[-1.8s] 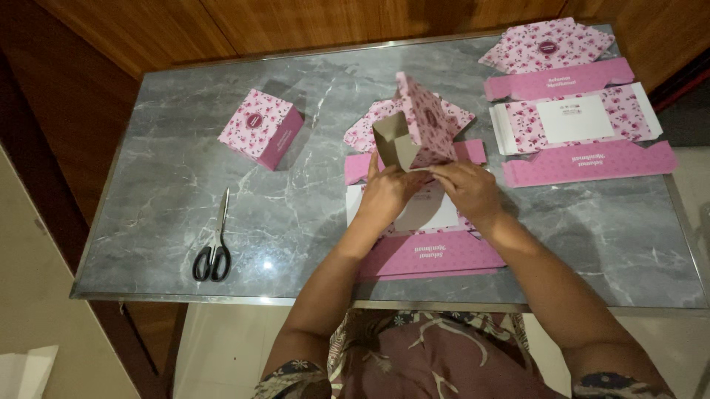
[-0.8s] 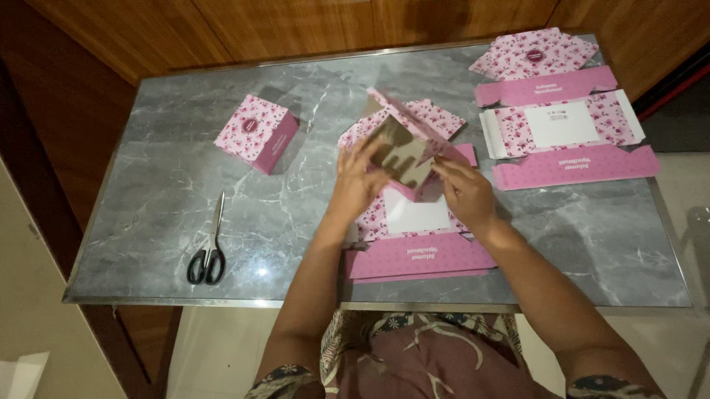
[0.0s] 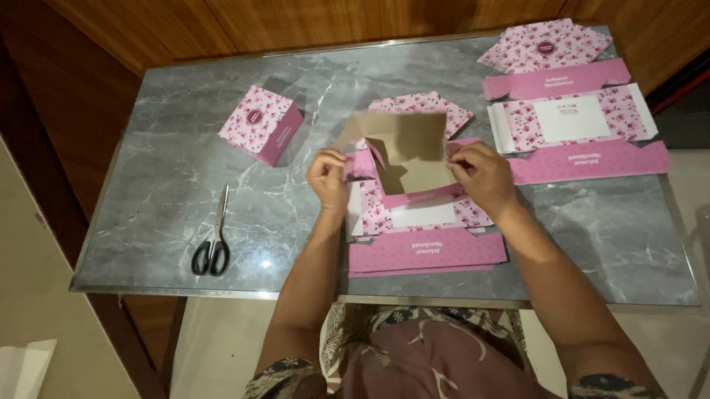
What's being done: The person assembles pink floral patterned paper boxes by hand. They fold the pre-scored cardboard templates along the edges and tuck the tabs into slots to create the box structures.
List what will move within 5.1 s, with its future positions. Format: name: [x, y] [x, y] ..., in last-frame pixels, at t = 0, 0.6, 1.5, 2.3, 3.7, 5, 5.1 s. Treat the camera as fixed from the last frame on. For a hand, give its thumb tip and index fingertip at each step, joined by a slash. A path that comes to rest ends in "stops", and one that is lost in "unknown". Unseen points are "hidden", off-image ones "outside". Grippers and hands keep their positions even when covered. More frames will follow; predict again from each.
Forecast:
pink floral paper box: [410, 161] [410, 168] [419, 141] [408, 160] [407, 159] stops
left hand: [339, 162]/[342, 163] [363, 169]/[371, 141] [401, 176]/[376, 138] [407, 206]/[375, 142] [406, 207]/[385, 150] [405, 213]/[406, 162] [402, 210]/[400, 159]
right hand: [451, 164]/[455, 158] [389, 207]/[389, 170] [420, 165]/[425, 153] [419, 171]/[425, 142] [436, 158]/[439, 135] [448, 113]/[446, 102] [447, 123]/[445, 112]

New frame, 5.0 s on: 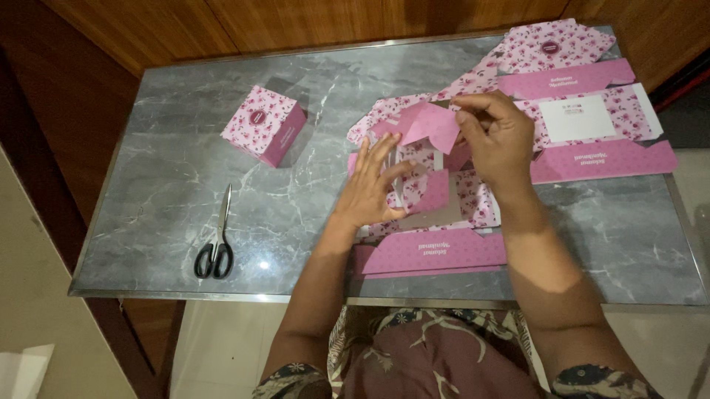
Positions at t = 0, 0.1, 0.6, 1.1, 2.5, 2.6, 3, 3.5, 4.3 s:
pink floral paper box: [422, 158] [418, 156] [415, 161] [426, 138] [409, 143] [405, 147] [400, 135] [406, 147] [414, 145]
left hand: [410, 214]/[412, 163] [407, 211]/[406, 160] [409, 210]/[400, 156] [407, 188]/[393, 137] [390, 173]/[414, 162] [388, 156]/[412, 154] [385, 141]/[391, 143] [405, 170]/[413, 163] [411, 180]/[424, 202]
right hand: [457, 114]/[455, 103] [455, 124]/[453, 113] [446, 149]/[449, 139] [439, 151]/[453, 143] [424, 172]/[431, 148] [421, 176]/[427, 149] [449, 187]/[444, 169] [438, 186]/[426, 167] [437, 193]/[433, 191]

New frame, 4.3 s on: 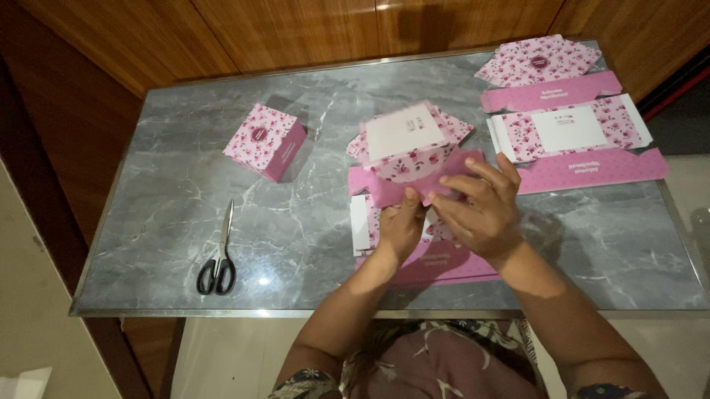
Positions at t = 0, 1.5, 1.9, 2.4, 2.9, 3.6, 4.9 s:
pink floral paper box: [410, 157] [424, 205] [416, 212] [412, 212] stops
left hand: [408, 191]/[422, 212] [341, 230]/[356, 191] [386, 228]/[358, 192] [386, 226]/[371, 193] [378, 219]/[359, 194] [367, 220]/[370, 201] [370, 227]/[367, 210]
right hand: [433, 202]/[430, 200] [468, 194]/[459, 174] [475, 212]/[463, 182] [453, 227]/[458, 184] [442, 220]/[449, 196] [440, 223]/[444, 197] [447, 213]/[444, 194]

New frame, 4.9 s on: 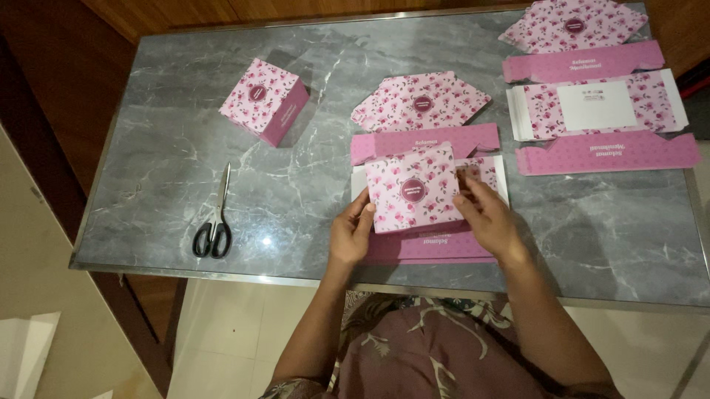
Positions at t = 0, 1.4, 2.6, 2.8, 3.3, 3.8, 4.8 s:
pink floral paper box: [415, 191] [411, 218] [412, 195] [415, 188] [426, 184] stops
left hand: [372, 207]/[370, 187] [392, 234]/[347, 196] [387, 236]/[359, 163] [386, 215]/[362, 156] [401, 208]/[369, 151] [405, 206]/[375, 151] [403, 204]/[378, 152]
right hand: [455, 196]/[454, 175] [445, 248]/[463, 235] [457, 230]/[474, 156] [447, 215]/[467, 152] [454, 189]/[470, 145] [457, 191]/[470, 149] [459, 190]/[470, 152]

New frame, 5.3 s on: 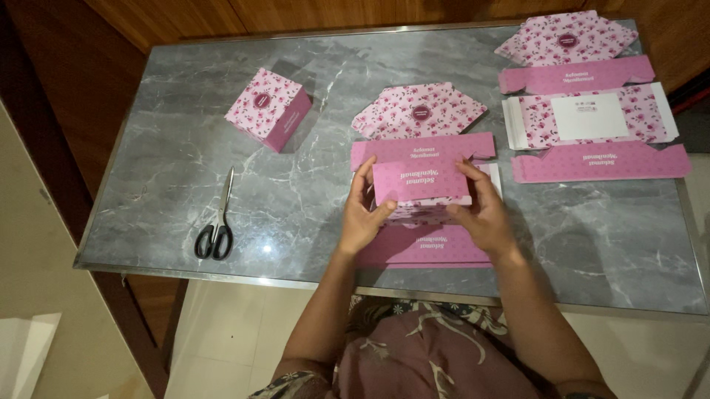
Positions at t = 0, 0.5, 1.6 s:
pink floral paper box: [420, 187] [421, 191] [407, 212]
left hand: [397, 201]/[373, 157] [402, 201]/[378, 163] [378, 196]/[367, 166]
right hand: [448, 205]/[457, 166] [451, 204]/[458, 161] [435, 186]/[433, 177]

